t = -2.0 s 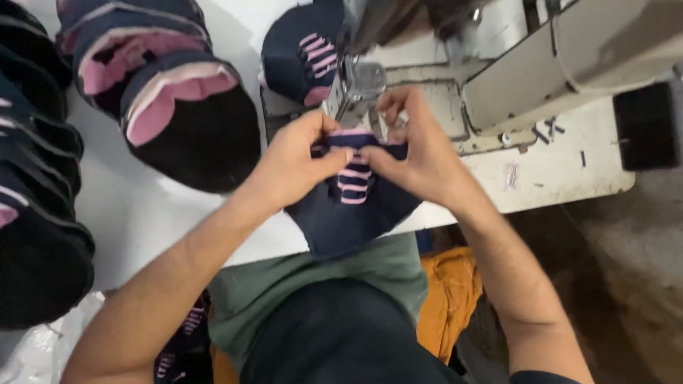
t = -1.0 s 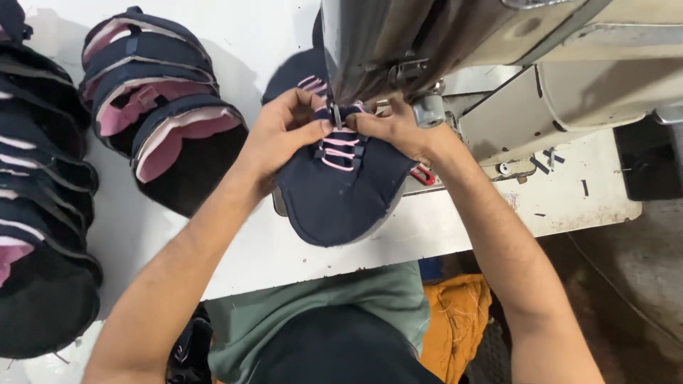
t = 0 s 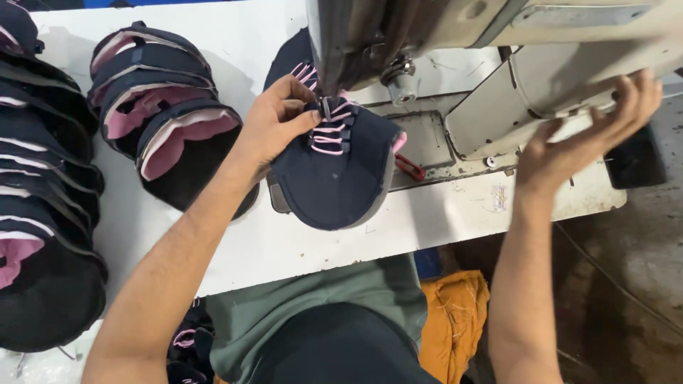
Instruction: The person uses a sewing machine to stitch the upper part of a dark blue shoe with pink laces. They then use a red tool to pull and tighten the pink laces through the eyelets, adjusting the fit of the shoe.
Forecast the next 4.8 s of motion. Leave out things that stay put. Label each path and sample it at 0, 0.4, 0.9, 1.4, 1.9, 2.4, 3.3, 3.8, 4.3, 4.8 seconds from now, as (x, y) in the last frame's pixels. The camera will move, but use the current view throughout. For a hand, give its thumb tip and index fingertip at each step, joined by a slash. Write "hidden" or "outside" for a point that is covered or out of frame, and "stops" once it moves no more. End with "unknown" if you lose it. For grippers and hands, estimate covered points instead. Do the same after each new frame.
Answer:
navy shoe upper with pink laces: (334, 165) (314, 177) stops
navy shoe upper with loose pink lace: (194, 158) (194, 158) (194, 158) (194, 158) (194, 158) (184, 182) (217, 268) (222, 271) (232, 270) (253, 275)
red thread snips: (409, 167) (409, 167) (420, 123) hidden hidden hidden hidden hidden hidden hidden
left hand: (317, 117)/(311, 104) (290, 65)/(276, 45) outside outside outside (218, 153)/(197, 149) (157, 281)/(178, 248) (169, 281)/(187, 250) (176, 280)/(197, 254) (198, 280)/(222, 258)
right hand: (553, 95)/(615, 80) (474, 153)/(487, 122) (421, 134)/(426, 127) (386, 107)/(386, 87) (366, 96)/(370, 94) (386, 187)/(385, 170) (389, 191)/(388, 172) (386, 187)/(388, 170) (381, 187)/(385, 167) (376, 181)/(386, 163)

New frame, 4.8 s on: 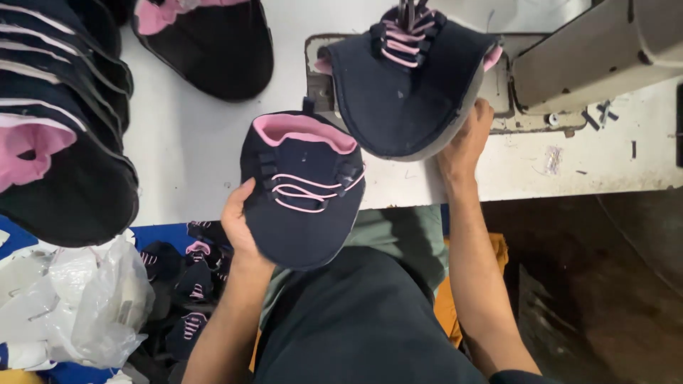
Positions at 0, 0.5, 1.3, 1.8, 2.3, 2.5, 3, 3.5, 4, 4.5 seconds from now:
navy shoe upper with loose pink lace: (303, 188) (329, 210) (334, 212) (364, 210) (353, 213) (320, 205) (336, 211) (338, 210) (329, 213) (322, 212)
left hand: (247, 182)/(273, 165) (289, 198)/(307, 181) (300, 200)/(312, 183) (360, 268)/(368, 212) (338, 256)/(340, 227) (286, 212)/(292, 179) (320, 206)/(324, 193) (316, 196)/(315, 192) (274, 184)/(284, 182) (281, 163)/(284, 162)
right hand: (439, 118)/(456, 100) (404, 163)/(407, 139) (361, 187)/(356, 166) (370, 185)/(351, 170) (363, 182)/(348, 171) (351, 173)/(344, 157) (342, 181)/(338, 166) (343, 174)/(337, 162) (347, 189)/(340, 170) (345, 193)/(339, 171)

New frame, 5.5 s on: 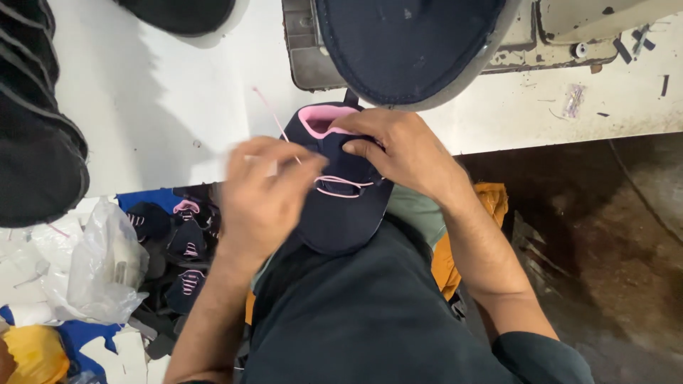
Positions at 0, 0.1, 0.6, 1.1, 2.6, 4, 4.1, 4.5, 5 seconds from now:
navy shoe upper with loose pink lace: (339, 179) (338, 184) (343, 182) (337, 187) (316, 186) (171, 168) stops
navy shoe upper with Sports label: (179, 14) (179, 14) (179, 14) (179, 14) (179, 14) (179, 14) outside outside (243, 145)
left hand: (308, 173)/(311, 160) (334, 184)/(343, 169) (242, 157)/(240, 131) (285, 191)/(280, 175) (288, 137)/(277, 133) (160, 14)/outside outside (93, 54)/(70, 61) (223, 210)/(170, 195)
right hand: (349, 149)/(338, 122) (348, 149)/(338, 124) (351, 150)/(340, 126) (349, 151)/(337, 125) (354, 181)/(338, 114) (346, 139)/(335, 114) (355, 151)/(343, 132) (362, 156)/(353, 148) (338, 138)/(321, 103)

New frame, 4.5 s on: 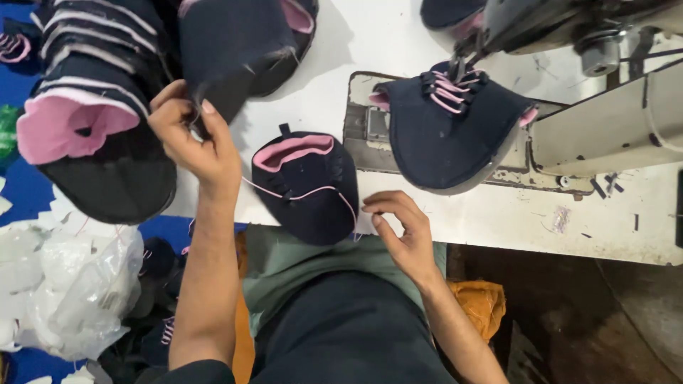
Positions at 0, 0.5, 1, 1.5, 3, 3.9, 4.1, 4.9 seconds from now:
navy shoe upper with Sports label: (237, 53) (313, 179) (323, 196) (327, 189) (159, 133) (300, 164) (298, 162) (238, 29)
left hand: (209, 103)/(191, 103) (261, 233)/(226, 211) (298, 227)/(299, 204) (306, 225)/(309, 211) (184, 204)/(137, 166) (297, 203)/(258, 177) (293, 198)/(261, 178) (274, 132)/(230, 108)
right hand: (375, 217)/(369, 209) (361, 197)/(350, 171) (382, 188)/(362, 169) (377, 189)/(363, 170) (380, 179)/(360, 171) (340, 199)/(356, 160) (341, 201)/(354, 167) (411, 213)/(406, 202)

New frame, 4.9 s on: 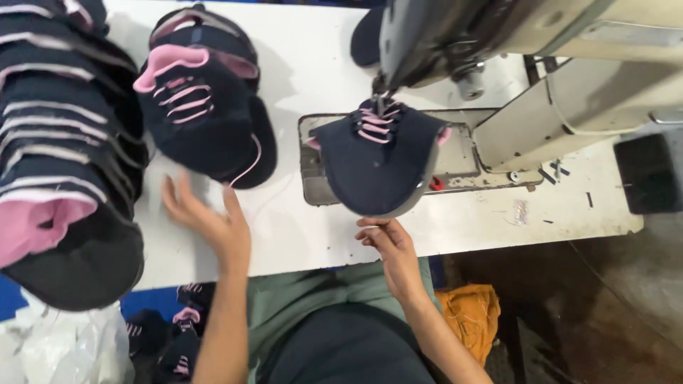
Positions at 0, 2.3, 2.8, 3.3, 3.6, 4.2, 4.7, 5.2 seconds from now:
navy shoe upper with pink laces: (378, 157) (352, 152) (303, 30) (302, 135) (302, 135) (302, 135) (302, 135) hidden
navy shoe upper with Sports label: (197, 112) (197, 112) (197, 112) (197, 112) (191, 126) (321, 268) (342, 309) (344, 315)
left hand: (229, 186)/(183, 175) (313, 165)/(300, 138) outside (201, 165)/(138, 153) (192, 152)/(124, 141) (289, 299)/(262, 276) (304, 342)/(282, 319) (322, 307)/(315, 290)

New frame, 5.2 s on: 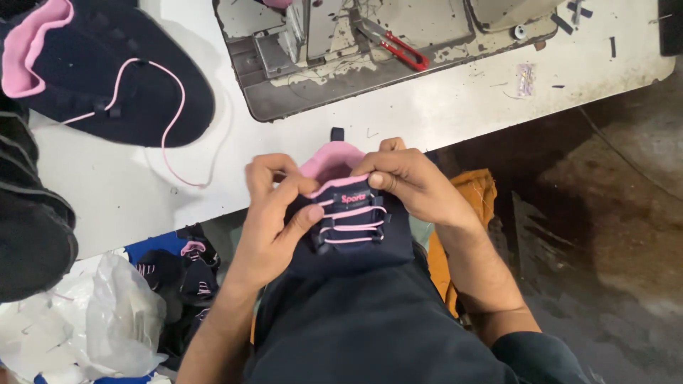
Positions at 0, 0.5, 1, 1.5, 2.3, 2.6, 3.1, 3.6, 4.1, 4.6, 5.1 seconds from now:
navy shoe upper with Sports label: (350, 210) (346, 210) (344, 202) (349, 197) (348, 199) (346, 197) (345, 196) (342, 196) (296, 154) (293, 137) (293, 144)
left hand: (323, 204)/(313, 186) (321, 198)/(312, 184) (322, 229)/(320, 215) (358, 221)/(352, 212) (310, 208)/(303, 201) (307, 213)/(298, 208) (317, 220)/(307, 213) (315, 218)/(306, 210) (313, 194)/(295, 171) (335, 173)/(328, 149) (331, 165)/(331, 154)
right hand: (365, 178)/(357, 177) (358, 174)/(351, 171) (358, 166)/(352, 159) (356, 163)/(352, 156) (363, 164)/(360, 152) (364, 162)/(361, 151) (365, 162)/(363, 152) (369, 158)/(361, 151) (359, 152)/(350, 146) (351, 151)/(346, 150) (350, 153)/(346, 156)

